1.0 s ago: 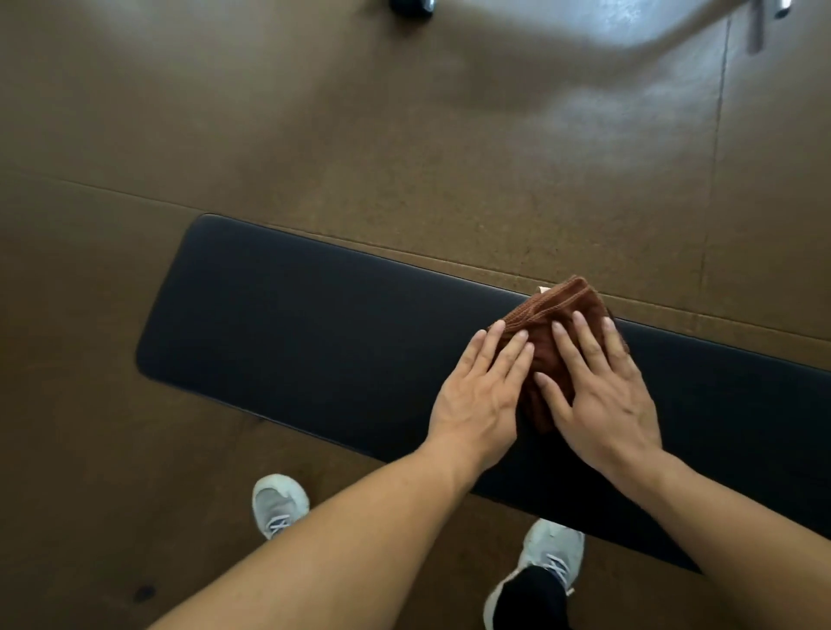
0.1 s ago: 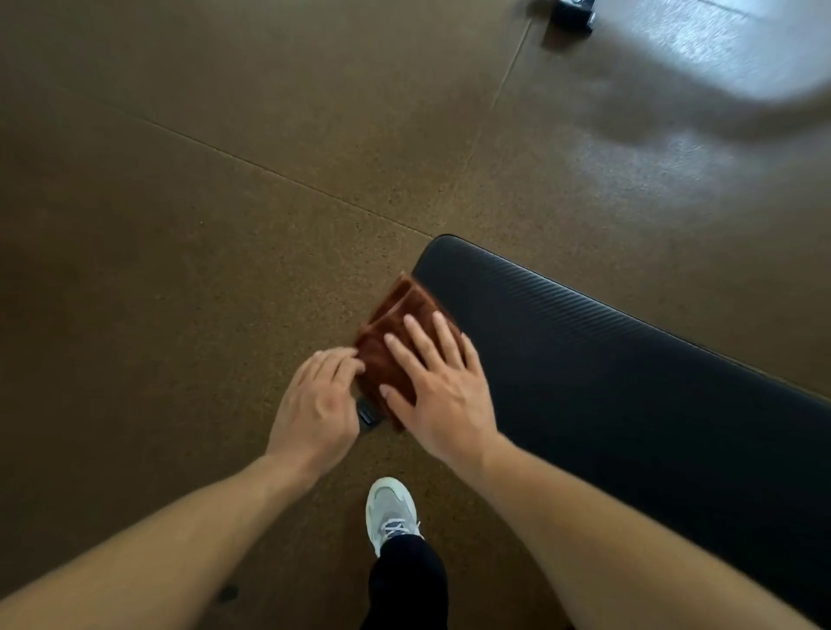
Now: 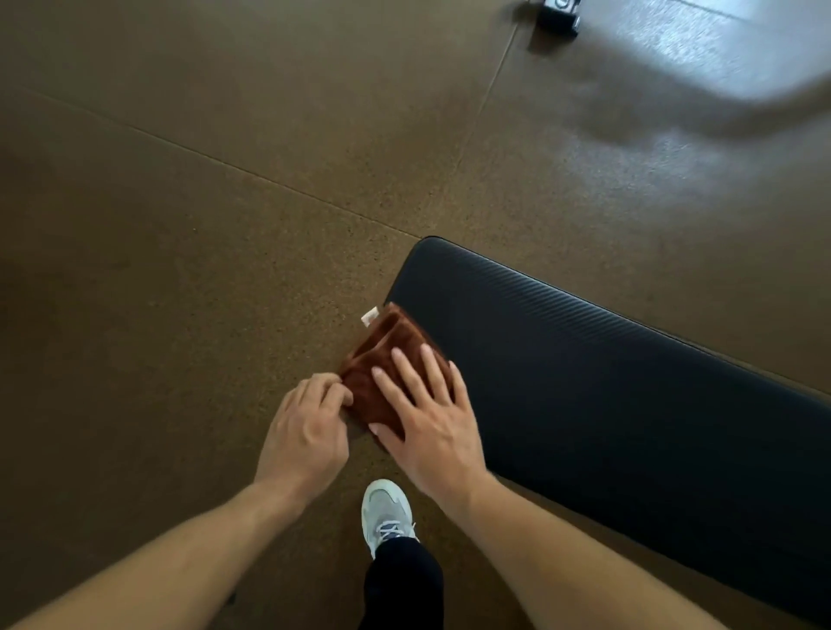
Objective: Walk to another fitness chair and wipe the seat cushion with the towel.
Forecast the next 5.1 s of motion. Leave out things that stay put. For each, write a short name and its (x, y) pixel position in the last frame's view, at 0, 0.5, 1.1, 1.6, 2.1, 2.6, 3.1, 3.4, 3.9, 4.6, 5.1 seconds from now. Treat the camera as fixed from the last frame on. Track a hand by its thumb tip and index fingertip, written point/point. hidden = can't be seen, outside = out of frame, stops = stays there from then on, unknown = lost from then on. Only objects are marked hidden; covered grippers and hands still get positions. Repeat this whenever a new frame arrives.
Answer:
brown folded towel: (393, 368) (566, 463) outside outside outside outside (511, 508) (507, 483) (659, 371) outside (558, 333)
left hand: (338, 414)/(350, 403) (534, 520)/(549, 493) outside outside outside (589, 576)/(618, 521) (472, 596)/(475, 524) (495, 520)/(476, 458) (644, 429)/(638, 382) (788, 508)/(801, 458) (482, 365)/(473, 315)
right hand: (378, 423)/(380, 369) (576, 524)/(567, 471) outside outside outside outside (519, 549)/(508, 493) (529, 524)/(502, 475) (709, 368)/(673, 337) (823, 502)/outside (562, 373)/(556, 320)

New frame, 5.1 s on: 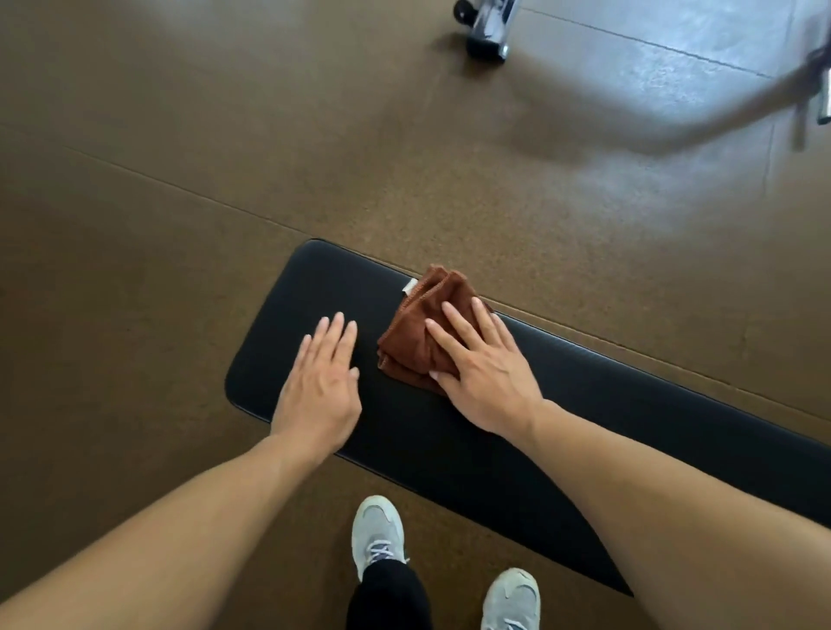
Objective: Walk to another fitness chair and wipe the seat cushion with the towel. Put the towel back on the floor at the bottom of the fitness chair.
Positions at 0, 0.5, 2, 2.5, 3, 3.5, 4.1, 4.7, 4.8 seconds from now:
brown folded towel: (428, 329) (342, 272) outside outside (402, 479) (291, 416) outside outside outside
left hand: (349, 360)/(342, 312) (304, 316)/(292, 265) outside (534, 574)/(536, 506) (279, 572)/(259, 504) (269, 522)/(232, 469) outside outside outside
right hand: (431, 368)/(428, 316) (348, 298)/(344, 254) outside outside (394, 527)/(395, 473) (316, 463)/(278, 427) outside outside outside

